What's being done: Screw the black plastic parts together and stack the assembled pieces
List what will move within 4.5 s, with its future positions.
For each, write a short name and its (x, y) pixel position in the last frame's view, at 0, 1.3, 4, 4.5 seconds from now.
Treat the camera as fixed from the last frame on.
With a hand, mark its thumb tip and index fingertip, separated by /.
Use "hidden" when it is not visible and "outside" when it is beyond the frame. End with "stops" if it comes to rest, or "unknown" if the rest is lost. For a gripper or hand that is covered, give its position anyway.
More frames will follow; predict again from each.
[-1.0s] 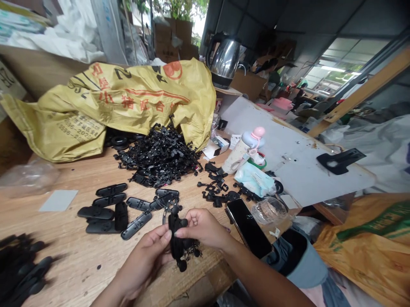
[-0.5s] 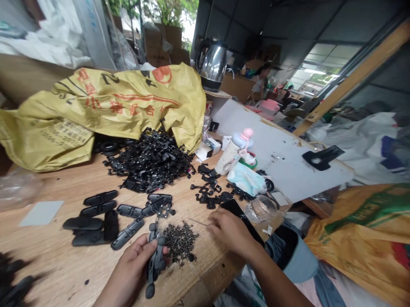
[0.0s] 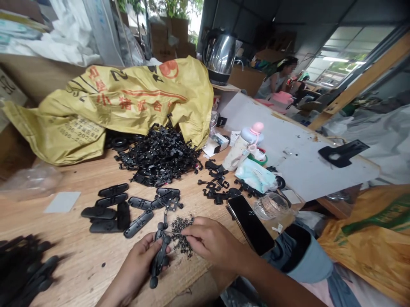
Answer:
small purple-handled screwdriver: (182, 235) (166, 215) (223, 218) (223, 218)
black plastic arm piece with round ends: (167, 209) hidden (164, 208) (169, 237)
right hand: (190, 238)/(181, 239) (175, 233)/(176, 235) (180, 203)/(175, 201) (181, 245)/(173, 224)

